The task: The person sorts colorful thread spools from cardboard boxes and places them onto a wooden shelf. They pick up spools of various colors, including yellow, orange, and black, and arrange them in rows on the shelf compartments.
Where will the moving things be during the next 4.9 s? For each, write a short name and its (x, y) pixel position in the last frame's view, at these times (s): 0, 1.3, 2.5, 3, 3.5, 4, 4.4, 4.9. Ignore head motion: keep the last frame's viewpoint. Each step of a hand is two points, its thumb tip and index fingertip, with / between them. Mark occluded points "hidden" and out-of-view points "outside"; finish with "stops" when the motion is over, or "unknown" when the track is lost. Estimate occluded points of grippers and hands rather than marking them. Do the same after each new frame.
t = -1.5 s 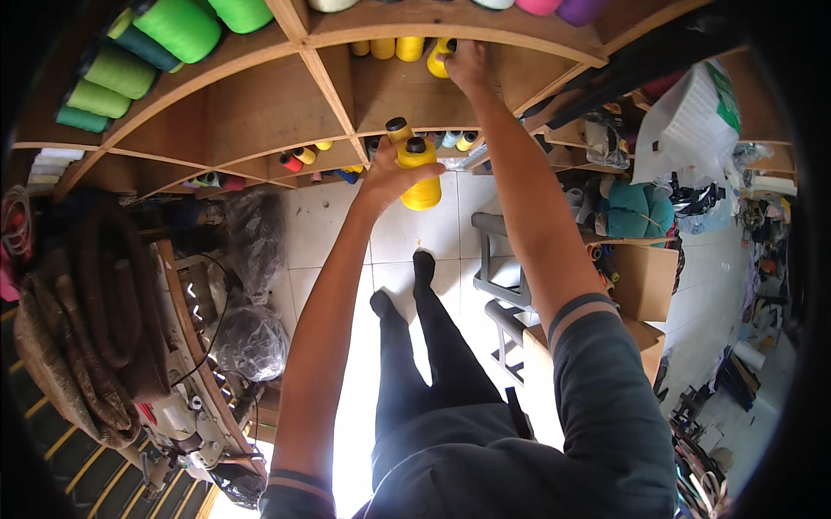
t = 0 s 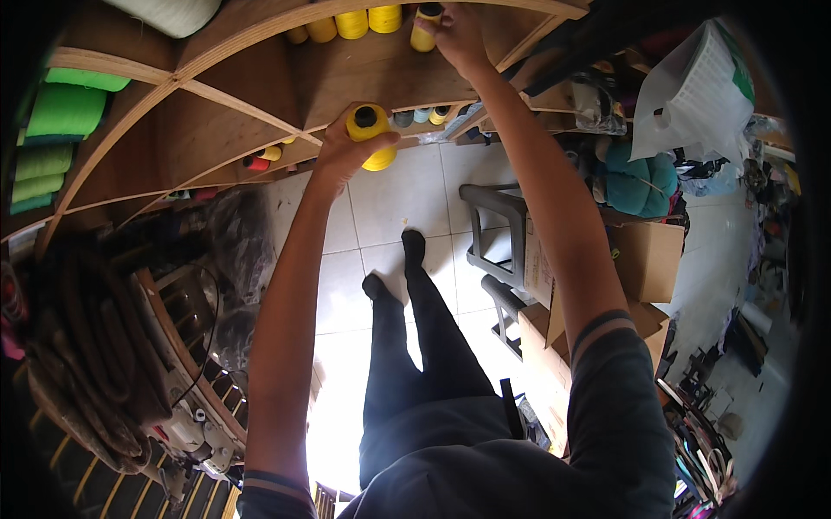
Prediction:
large yellow thread spool: (371, 138) (434, 51) hidden hidden (446, 17) stops
left hand: (399, 137)/(386, 114) (407, 80)/(373, 66) (394, 117)/(397, 112) (392, 124)/(395, 120) (376, 136)/(382, 130) (350, 100)/(357, 95) (329, 70)/(331, 67) (324, 67)/(317, 62)
right hand: (418, 23)/(427, 12) (414, 62)/(436, 38) (439, 23)/(448, 21) (438, 29)/(443, 29) (387, 42)/(384, 29) (361, 55)/(354, 35) (325, 65)/(321, 41) (328, 67)/(319, 52)

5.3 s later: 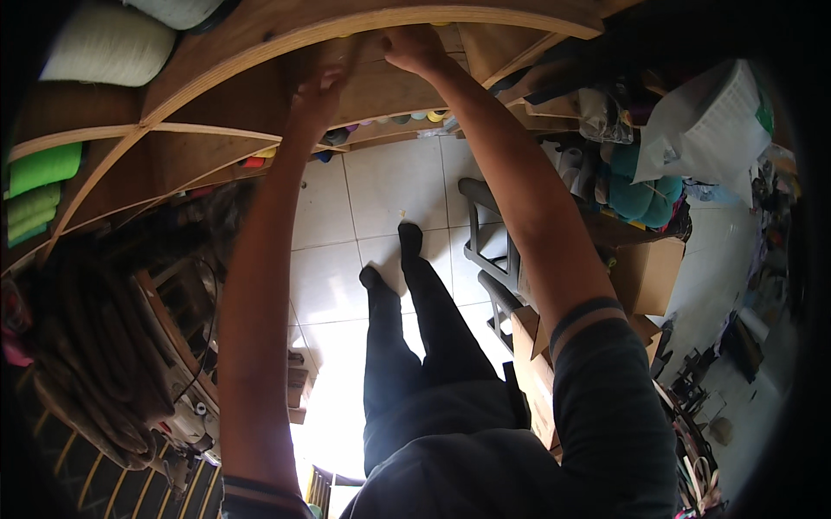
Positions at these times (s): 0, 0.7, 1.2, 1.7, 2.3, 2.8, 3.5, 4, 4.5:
large orange thread spool: hidden hidden (591, 374) (591, 374) (595, 364) (586, 376) (585, 395) (583, 413) (586, 422)
orange thread spool: hidden hidden (603, 365) (603, 365) (603, 365) (603, 357) (598, 374) (595, 405) (598, 413)
left hand: (343, 77)/(338, 69) (363, 204)/(358, 220) (451, 340)/(453, 341) (554, 373)/(554, 375) (591, 370)/(588, 363) (595, 364)/(586, 346) (592, 371)/(584, 369) (590, 388)/(581, 384) (592, 396)/(585, 389)
right hand: (380, 42)/(386, 29) (444, 190)/(446, 174) (570, 374)/(575, 367) (556, 383)/(559, 378) (578, 362)/(590, 356) (586, 356)/(595, 350) (567, 378)/(576, 363) (596, 361)/(601, 357) (587, 363)/(601, 363)

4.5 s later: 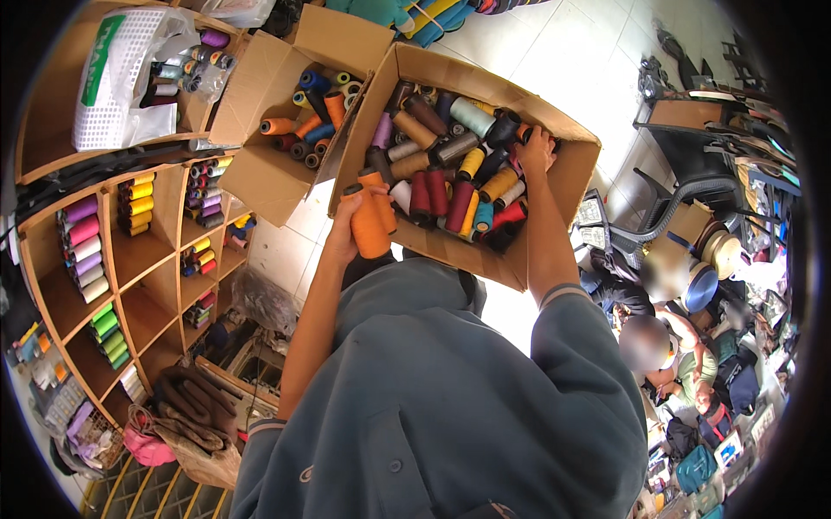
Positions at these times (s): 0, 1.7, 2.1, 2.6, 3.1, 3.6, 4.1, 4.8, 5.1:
large orange thread spool: (367, 224) (199, 281) (199, 251) (232, 172) (288, 161) (298, 156) (311, 154) (249, 155) (225, 189)
orange thread spool: (379, 201) (199, 259) (201, 227) (232, 137) (297, 126) (302, 124) (286, 126) (257, 131) (232, 159)
orange thread spool: (278, 126) (280, 124) (279, 116) (288, 102) (303, 91) (314, 76) (315, 94) (274, 126) (247, 147)
thin orange thread spool: (526, 134) hidden (311, 119) (323, 102) (335, 77) (349, 71) (346, 94) (301, 109) (346, 100)
left hand: (356, 194)/(383, 189) (195, 271)/(215, 247) (198, 239)/(226, 214) (248, 153)/(266, 146) (315, 156)/(314, 149) (320, 140)/(322, 141) (329, 138)/(325, 136) (246, 130)/(285, 129) (229, 170)/(269, 160)
right hand: (515, 145)/(534, 128) (297, 142)/(293, 115) (300, 113)/(304, 97) (312, 93)/(318, 84) (323, 70)/(327, 66) (331, 63)/(343, 57) (331, 83)/(345, 77) (290, 98)/(296, 99) (325, 99)/(337, 87)

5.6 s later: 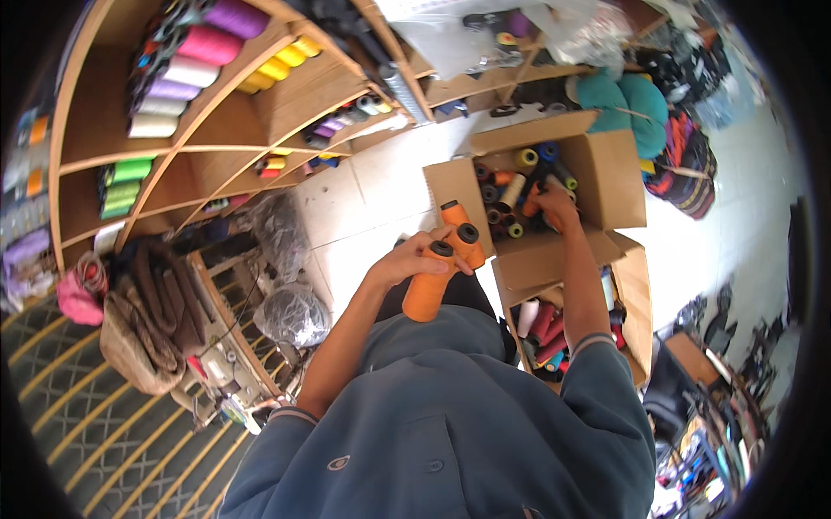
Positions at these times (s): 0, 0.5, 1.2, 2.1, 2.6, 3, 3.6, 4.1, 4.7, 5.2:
large orange thread spool: (427, 283) (382, 280) (271, 258) (273, 218) (291, 187) (302, 209) (299, 214) (299, 213) (294, 212) (290, 213)
orange thread spool: (466, 247) (406, 240) (269, 216) (271, 182) (287, 151) (299, 175) (295, 181) (294, 181) stops
orange thread spool: (454, 217) (394, 216) (239, 199) (240, 172) (257, 147) (269, 168) (266, 173) (265, 173) (261, 170) (258, 171)
thin orange thread spool: (570, 223) (571, 232) (352, 149) (279, 107) (295, 107) (292, 118) (300, 119) (289, 101) (303, 116) (274, 87)
orange thread spool: (532, 201) (550, 196) (332, 124) (267, 107) (257, 93) (254, 96) (260, 96) (251, 104) stops
left hand: (445, 273)/(460, 266) (389, 267)/(415, 233) (282, 262)/(284, 231) (282, 217)/(281, 193) (298, 183)/(299, 166) (309, 204)/(310, 187) (305, 209)/(307, 193) (305, 208)/(306, 194) (300, 206)/(302, 191) (298, 208)/(299, 194)
right hand: (533, 198)/(539, 193) (565, 194)/(567, 194) (356, 114)/(364, 119) (289, 109)/(288, 94) (276, 114)/(274, 99) (267, 119)/(271, 100) (284, 123)/(279, 99) (283, 73)/(302, 62) (322, 112)/(316, 92) (278, 94)/(283, 79)

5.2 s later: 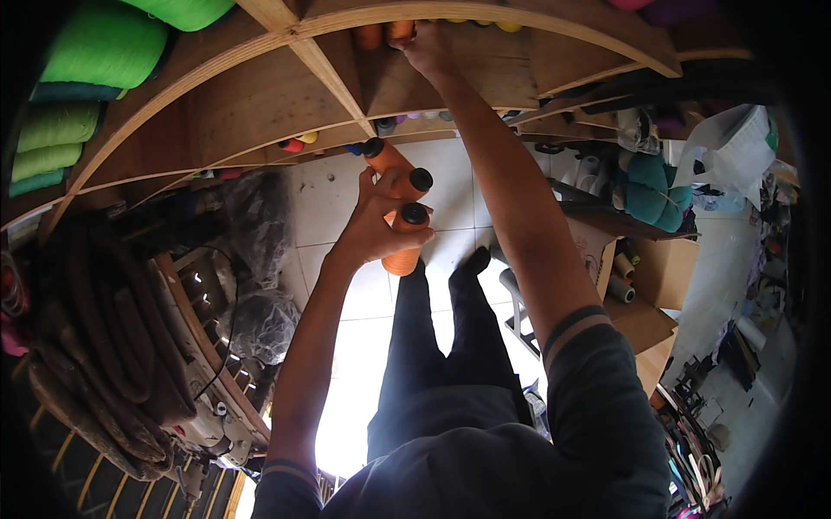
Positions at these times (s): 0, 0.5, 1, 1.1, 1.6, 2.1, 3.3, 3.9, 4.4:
large orange thread spool: (405, 241) (399, 231) (406, 198) (412, 202) (403, 208) (399, 180) (457, 154) (498, 49) (471, 21)
orange thread spool: (413, 186) (412, 172) (412, 147) (416, 148) (410, 151) (410, 142) (437, 28) (447, 27) (458, 25)
orange thread spool: (386, 158) (386, 146) (449, 74) (455, 45) (422, 33) (425, 27) stops
left hand: (425, 239)/(426, 215) (422, 225)/(428, 200) (418, 177)/(417, 142) (420, 183)/(419, 151) (420, 194)/(418, 155) (392, 157)/(416, 142) (452, 140)/(438, 125) (506, 56)/(480, 38) (439, 22)/outside
right hand: (389, 40)/(405, 25) (398, 93)/(394, 86) (446, 76)/(445, 52) (448, 44)/(449, 28) (415, 29)/(423, 14) (428, 124)/(416, 102) (432, 26)/(442, 14) (477, 68)/(481, 47) (457, 28)/(480, 1)

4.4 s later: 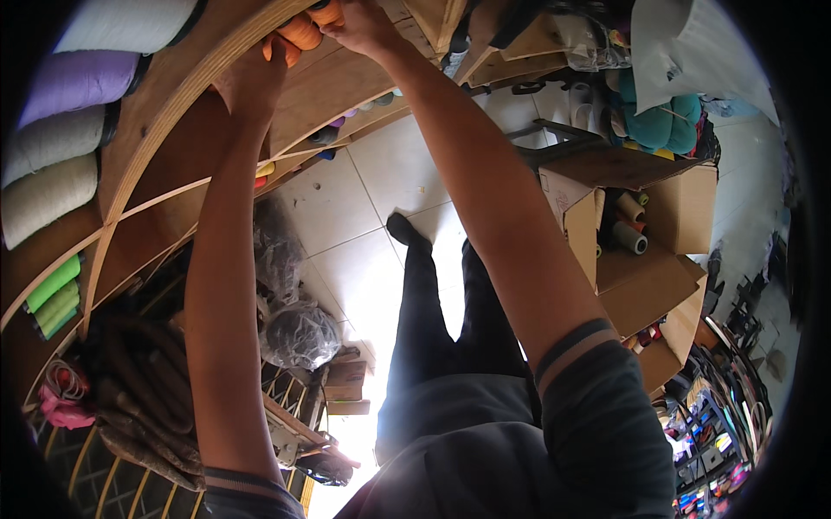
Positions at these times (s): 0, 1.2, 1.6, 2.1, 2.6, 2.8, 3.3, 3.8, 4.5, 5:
orange thread spool: hidden (585, 191) (585, 191) (585, 191) (566, 180) (559, 180) (582, 189) (639, 211) (625, 218) (611, 278)
orange thread spool: hidden hidden (631, 271) hidden hidden hidden hidden (640, 237) (647, 223) (636, 266)
left hand: (285, 39)/(262, 16) (294, 61)/(241, 21) (477, 196)/(478, 159) (630, 223)/(646, 208) (554, 195)/(559, 176) (549, 194)/(554, 176) (581, 207)/(582, 180) (640, 213)/(642, 198) (651, 190)/(639, 209) (629, 226)/(623, 252)
right hand: (324, 23)/outside (444, 117)/(455, 87) (556, 292)/(569, 276) (606, 263)/(626, 250) (568, 233)/(580, 226) (561, 231)/(570, 224) (559, 233)/(562, 229) (644, 243)/(640, 240) (623, 214)/(629, 214) (611, 209)/(627, 210)

